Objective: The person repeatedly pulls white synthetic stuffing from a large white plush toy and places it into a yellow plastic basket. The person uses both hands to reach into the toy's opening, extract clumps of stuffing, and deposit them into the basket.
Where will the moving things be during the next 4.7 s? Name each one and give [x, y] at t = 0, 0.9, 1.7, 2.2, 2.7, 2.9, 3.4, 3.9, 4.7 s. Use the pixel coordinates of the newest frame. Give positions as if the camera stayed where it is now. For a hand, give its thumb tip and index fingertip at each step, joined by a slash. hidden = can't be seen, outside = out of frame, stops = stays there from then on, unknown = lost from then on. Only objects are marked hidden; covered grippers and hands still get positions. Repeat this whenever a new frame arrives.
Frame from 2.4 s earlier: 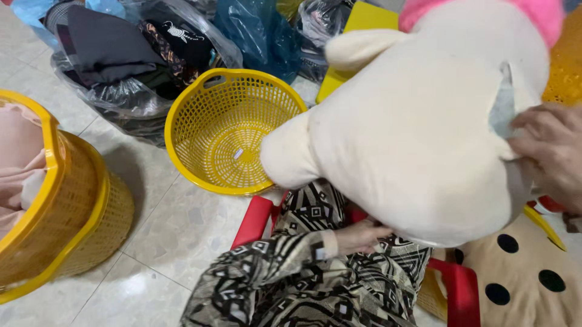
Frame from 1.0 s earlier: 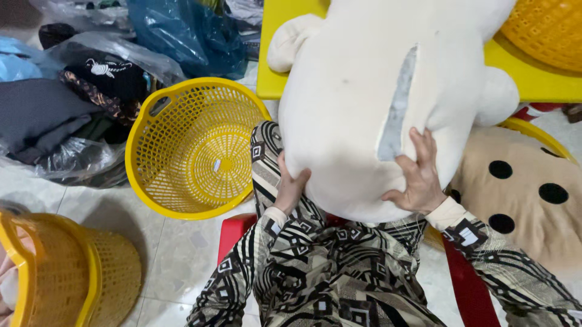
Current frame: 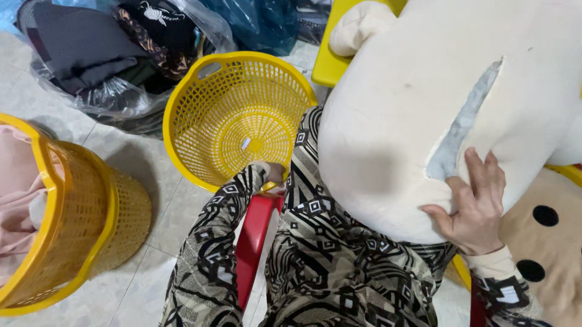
large white plush toy: [450, 109] [427, 124] [439, 117] [440, 118] [440, 118] [440, 118] [440, 118] [440, 118] [432, 116]
white stuffing clump: hidden hidden [368, 159] [275, 141] [271, 127] [265, 117] [238, 128] stops
left hand: [276, 150]/[274, 142] [438, 146]/[462, 120] [385, 175]/[403, 166] [237, 152]/[237, 123] [230, 161]/[224, 139] [222, 156]/[219, 138] [247, 157]/[243, 125] [452, 151]/[485, 120] [404, 163]/[405, 155]
right hand: [420, 203]/[449, 177] [460, 172]/[499, 146] [405, 173]/[418, 139] [262, 154]/[257, 133] [252, 151]/[249, 111] [252, 148]/[256, 97] [327, 165]/[354, 109] [527, 152]/outside [403, 177]/[481, 108]

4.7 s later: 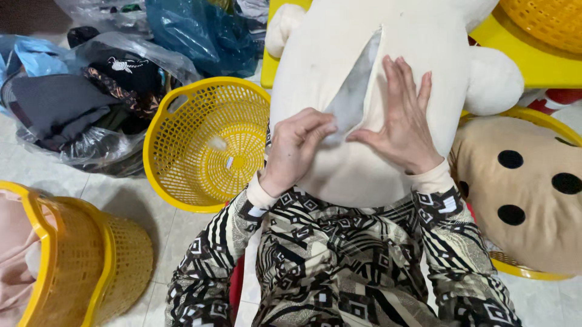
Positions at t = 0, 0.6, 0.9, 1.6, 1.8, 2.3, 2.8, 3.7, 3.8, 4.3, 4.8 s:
large white plush toy: [368, 86] [378, 78] [378, 78] [378, 78] [378, 78] [384, 72] [388, 70] [394, 62] [395, 62] [395, 61] [392, 56]
white stuffing clump: hidden [387, 99] [303, 88] [265, 131] [257, 140] [241, 158] stops
left hand: [332, 129]/[333, 122] [296, 139]/[279, 97] [173, 147]/[156, 115] [143, 156]/[103, 137] [217, 133]/[170, 108] [392, 88]/[395, 53] [387, 75]/[399, 67] [361, 148]/[317, 77] [367, 147]/[311, 81] [338, 145]/[289, 80] [321, 115]/[281, 65]
right hand: [344, 145]/[386, 66] [356, 102]/[350, 91] [230, 154]/[241, 105] [215, 164]/[193, 129] [304, 118]/[296, 109] [403, 101]/[415, 103] [409, 93]/[420, 100] [375, 101]/[371, 93] [359, 107]/[360, 97] [336, 132]/[335, 109] [350, 109]/[397, 25]

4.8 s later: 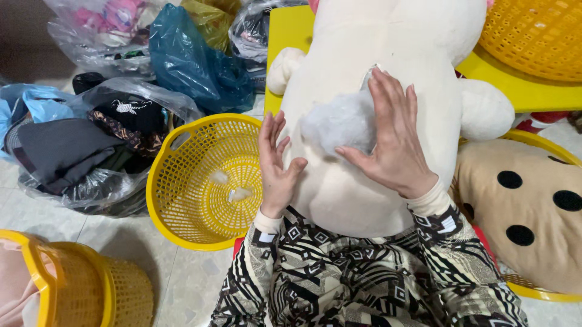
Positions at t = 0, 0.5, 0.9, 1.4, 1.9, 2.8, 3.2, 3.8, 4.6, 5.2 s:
large white plush toy: [371, 104] [369, 103] [379, 100] [377, 100] [357, 120] [357, 120] [357, 120] [357, 120] [357, 120] [362, 108]
white stuffing clump: hidden hidden [351, 138] [203, 147] [236, 196] [213, 222] stops
white stuffing clump: hidden hidden hidden hidden [266, 175] [337, 107] [226, 169] stops
left hand: [310, 160]/[270, 113] [357, 134]/[338, 112] [347, 147]/[334, 152] [170, 177]/[178, 173] [210, 222]/[187, 199] [189, 217]/[162, 206] [172, 193]/[131, 180] [360, 175]/[317, 100] [341, 153]/[295, 92] [317, 132]/[319, 122]
right hand: [337, 152]/[372, 79] [343, 146]/[366, 78] [346, 151]/[354, 123] [366, 147]/[374, 95] [210, 208]/[201, 182] [243, 149]/[247, 136] [246, 231]/[225, 198] [363, 142]/[357, 112] [337, 149]/[354, 91] [330, 142]/[334, 106]

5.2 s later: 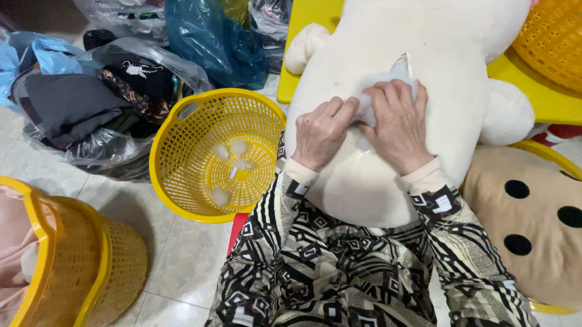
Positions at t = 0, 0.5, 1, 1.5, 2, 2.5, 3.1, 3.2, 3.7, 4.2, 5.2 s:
white stuffing clump: [362, 107] [202, 114] [249, 170] [226, 144] [205, 168] stops
white stuffing clump: hidden hidden hidden hidden hidden hidden [358, 110] [352, 112] [218, 132] [225, 137] [259, 168]
left hand: [349, 116]/[354, 106] [159, 117]/[162, 113] [237, 205]/[192, 151] [188, 177]/[181, 160] [239, 180]/[208, 148] [407, 124]/[389, 56] [365, 126]/[357, 125] [336, 121]/[333, 120] [181, 135]/[198, 127] [98, 186]/[99, 150] [414, 152]/[421, 68]
right hand: [358, 129]/[368, 92] [354, 140]/[390, 71] [229, 175]/[223, 163] [245, 171]/[244, 132] [319, 179]/[334, 149] [376, 135]/[449, 76] [377, 126]/[373, 108] [381, 126]/[378, 106] [329, 176]/[355, 143] [221, 154]/[205, 143] [413, 118]/[429, 91]

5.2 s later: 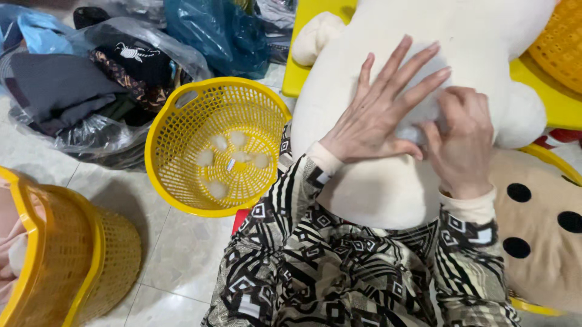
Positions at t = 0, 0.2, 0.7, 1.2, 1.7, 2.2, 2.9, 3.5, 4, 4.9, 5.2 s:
large white plush toy: [405, 100] [412, 100] [397, 107] [397, 107] [397, 107] [397, 107] [397, 107] [397, 107] [397, 107] [402, 87] [402, 102]
white stuffing clump: hidden [438, 119] [470, 118] [283, 136] [388, 120] [258, 146] stops
white stuffing clump: hidden hidden hidden [258, 153] [214, 149] [192, 151] [213, 145] [218, 167] stops
white stuffing clump: hidden hidden hidden hidden hidden hidden hidden hidden [377, 105] [337, 104] [211, 97]
left hand: [421, 161]/[437, 75] [430, 136]/[453, 89] [372, 152]/[376, 84] [250, 170]/[232, 145] [192, 155]/[189, 157] [167, 159]/[157, 157] [208, 171]/[190, 156] [300, 141]/[271, 91] [382, 85]/[384, 82] [326, 94]/[330, 77] [192, 90]/[195, 76]
right hand: [421, 125]/[441, 98] [455, 117]/[455, 119] [452, 131]/[454, 126] [272, 140]/[258, 127] [324, 128]/[319, 119] [251, 193]/[236, 162] [255, 209]/[241, 174] [422, 157]/[449, 140] [388, 125]/[441, 65] [402, 130]/[399, 108] [409, 150]/[438, 106]

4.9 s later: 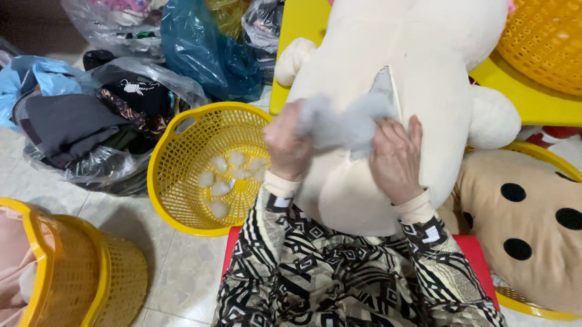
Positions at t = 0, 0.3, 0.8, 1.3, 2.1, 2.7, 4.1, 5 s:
large white plush toy: [382, 104] [385, 118] stops
white stuffing clump: [326, 123] [208, 124] [226, 171] [227, 178] stops
white stuffing clump: hidden hidden [258, 172] [276, 160] [245, 169] stops
white stuffing clump: hidden hidden hidden hidden hidden hidden [314, 157] [217, 193]
left hand: [299, 117]/[299, 103] [178, 121]/[181, 109] [181, 180]/[185, 166] [214, 211]/[192, 181] [194, 212]/[171, 197] [322, 156]/[298, 102] [287, 177]/[270, 125] [211, 204]/[194, 182]
right hand: [379, 145]/[373, 125] [380, 162]/[397, 122] [236, 182]/[228, 174] [246, 175]/[239, 166] [252, 218]/[242, 209] [360, 160]/[405, 119] [324, 165]/[330, 133] [235, 204]/[219, 166]

